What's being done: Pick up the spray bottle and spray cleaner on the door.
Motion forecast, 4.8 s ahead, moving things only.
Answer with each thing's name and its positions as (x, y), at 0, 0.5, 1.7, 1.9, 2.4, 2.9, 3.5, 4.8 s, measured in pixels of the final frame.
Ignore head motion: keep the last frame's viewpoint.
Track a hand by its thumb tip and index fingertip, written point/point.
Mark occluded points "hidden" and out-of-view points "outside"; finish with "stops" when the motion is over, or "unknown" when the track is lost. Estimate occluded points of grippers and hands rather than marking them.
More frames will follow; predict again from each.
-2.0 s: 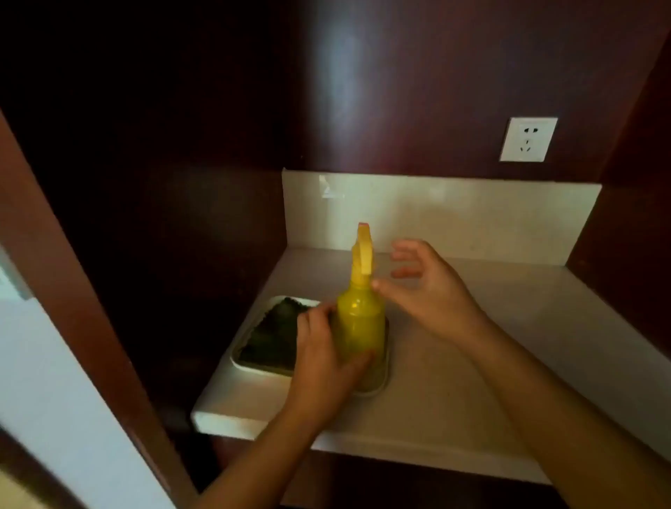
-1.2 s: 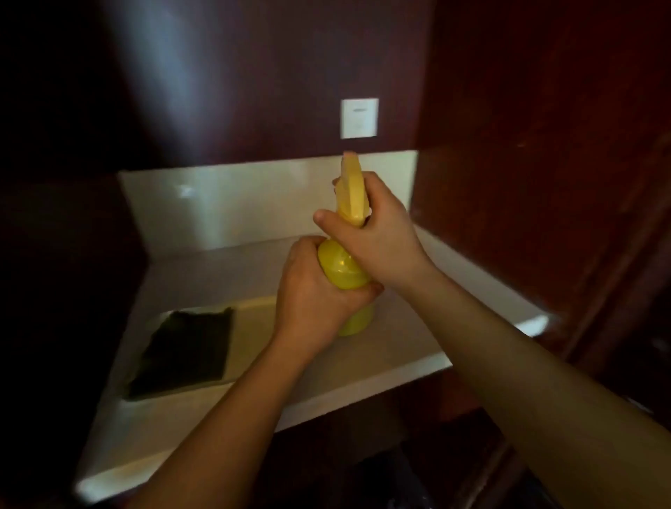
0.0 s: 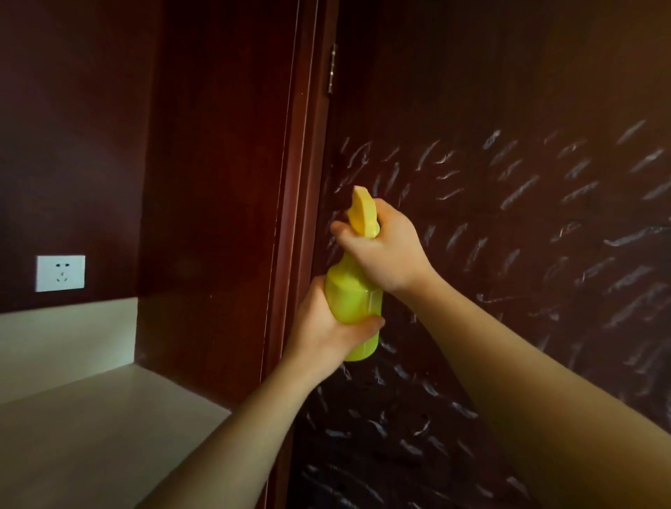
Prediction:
yellow spray bottle: (354, 281) (420, 276) outside outside outside (660, 477) (316, 388) outside
left hand: (389, 321)/(349, 278) (450, 325)/(410, 280) outside outside outside outside/(618, 452) (345, 437)/(318, 372) outside
right hand: (332, 222)/(348, 225) (400, 212)/(421, 219) outside outside outside (624, 384)/(666, 395) (281, 331)/(311, 322) outside

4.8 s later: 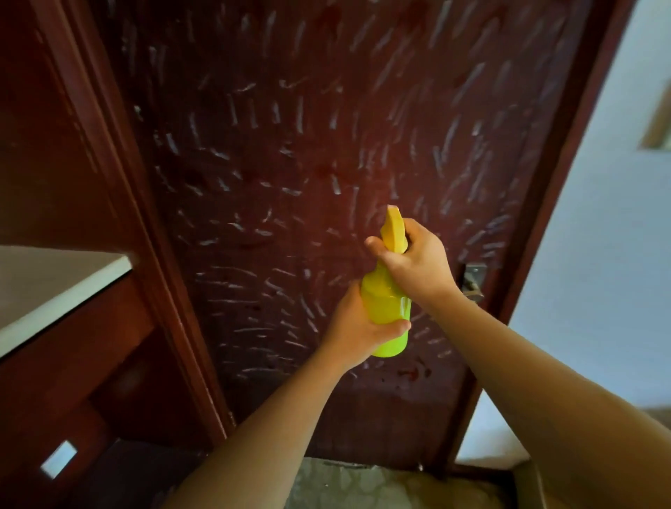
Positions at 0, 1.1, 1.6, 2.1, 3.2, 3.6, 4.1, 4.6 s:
yellow spray bottle: (385, 291) (357, 348) (204, 348) (180, 412) (452, 450) (415, 478) (281, 470) (183, 474)
left hand: (406, 326)/(379, 286) (376, 381)/(360, 338) (229, 373)/(217, 349) (205, 435)/(195, 410) (472, 490)/(455, 442) outside/(413, 473) (300, 497)/(287, 471) (211, 496)/(199, 471)
right hand: (366, 237)/(385, 242) (346, 304)/(364, 311) (184, 312)/(205, 315) (160, 375)/(181, 377) (440, 395)/(455, 411) (404, 420)/(420, 438) (269, 422)/(287, 430) (168, 430)/(188, 434)

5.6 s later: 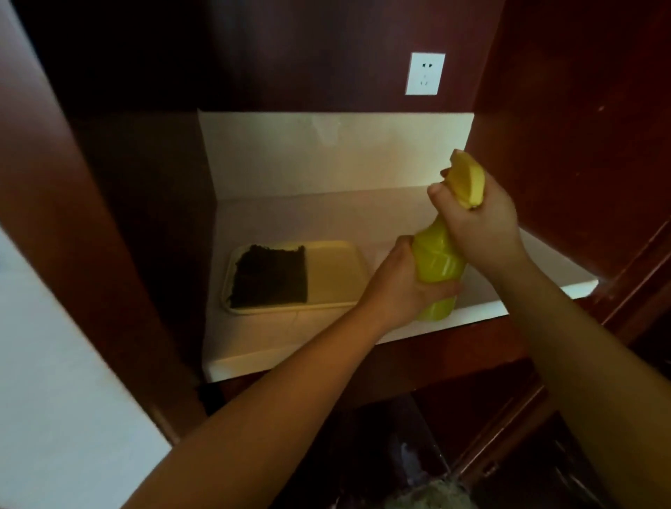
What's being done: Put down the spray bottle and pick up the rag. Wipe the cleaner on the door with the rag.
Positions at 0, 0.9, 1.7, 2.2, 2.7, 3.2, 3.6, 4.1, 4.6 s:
yellow spray bottle: (440, 245) (433, 226) (467, 209) hidden hidden hidden hidden hidden hidden
green rag: (269, 276) (269, 276) (473, 282) hidden hidden hidden hidden hidden hidden
left hand: (460, 283)/(422, 241) (360, 241)/(348, 232) (464, 248)/(480, 253) outside unknown
right hand: (431, 183)/(442, 165) (417, 185)/(422, 178) (481, 256)/(481, 240) outside unknown

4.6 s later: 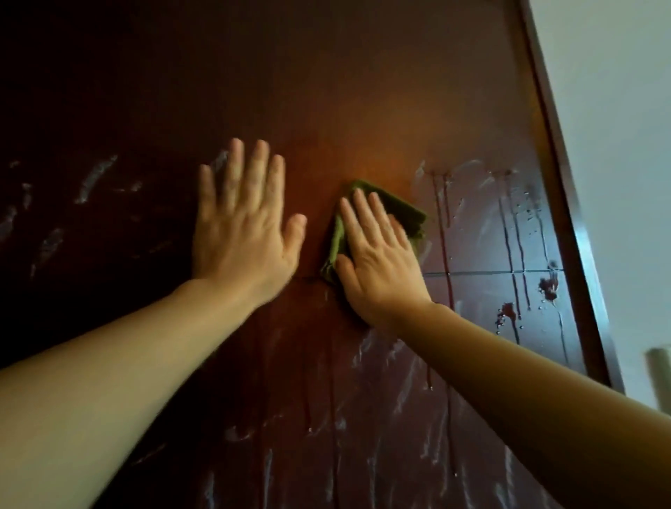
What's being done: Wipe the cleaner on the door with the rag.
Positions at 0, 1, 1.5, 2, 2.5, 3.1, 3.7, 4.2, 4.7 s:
green rag: (374, 226) (544, 191) (586, 218) (575, 176) (588, 178) (510, 200) (1, 117) outside (58, 237)
left hand: (297, 209)/(269, 154) (389, 220)/(354, 170) (424, 218)/(400, 170) (444, 221)/(418, 174) (448, 218)/(422, 173) (440, 210)/(410, 177) (100, 152)/(71, 100) (99, 218)/(83, 160) (207, 284)/(209, 231)
right hand: (339, 252)/(346, 198) (455, 213)/(446, 166) (461, 237)/(457, 189) (502, 169)/(519, 140) (493, 179)/(508, 143) (429, 197)/(422, 146) (313, 193)/(336, 149) (303, 214)/(328, 168) (201, 168)/(236, 111)

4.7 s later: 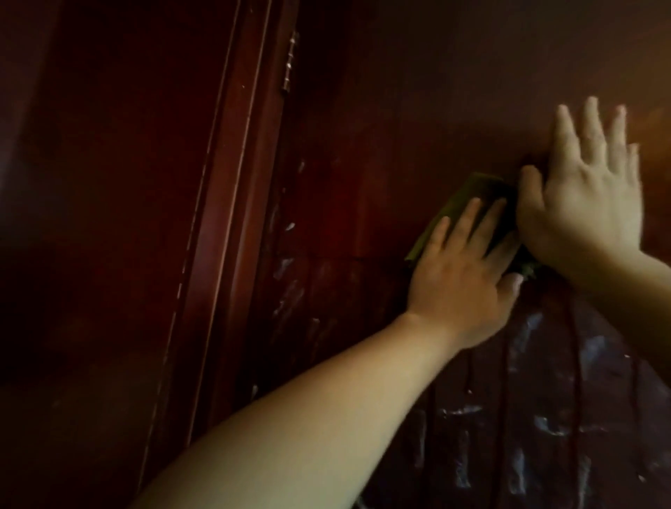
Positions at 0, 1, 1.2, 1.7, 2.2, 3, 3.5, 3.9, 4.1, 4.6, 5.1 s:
green rag: (472, 226) (290, 168) (386, 178) (311, 223) (283, 348) (326, 334) (395, 469) (448, 295) (506, 398) (447, 487) (243, 504)
left hand: (510, 273)/(512, 223) (322, 176)/(302, 146) (422, 213)/(409, 166) (337, 255)/(327, 213) (313, 382)/(299, 339) (344, 354)/(344, 311) (427, 505)/(404, 431) (489, 320)/(449, 272) (544, 463)/(542, 388) outside/(483, 468) outside/(248, 467)
right hand: (531, 162)/(576, 98) (428, 192)/(469, 143) (452, 192)/(479, 141) (454, 275)/(490, 224) (434, 329)/(466, 274) (487, 373)/(521, 317) (575, 442)/(628, 381) (575, 443)/(625, 384) (595, 461)/(636, 399) (527, 502)/(549, 437) outside/(501, 465)

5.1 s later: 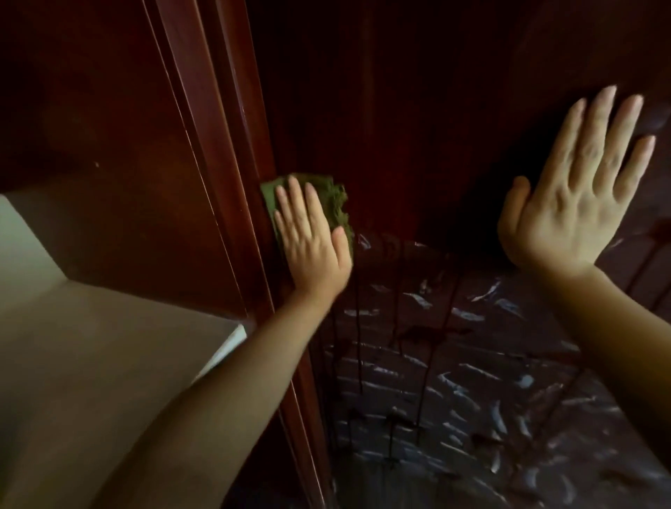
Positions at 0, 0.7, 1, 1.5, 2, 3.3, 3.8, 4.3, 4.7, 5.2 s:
green rag: (308, 212) (501, 278) (327, 239) (323, 270) (320, 295) (574, 218) outside outside outside (654, 227)
left hand: (336, 222)/(303, 185) (513, 312)/(532, 269) (357, 249)/(324, 218) unknown
right hand: (526, 174)/(593, 100) (575, 203)/(624, 135) (560, 233)/(606, 183) (561, 234)/(612, 185) (558, 235)/(606, 187) (547, 245)/(580, 193) outside outside outside (637, 256)/(641, 187)

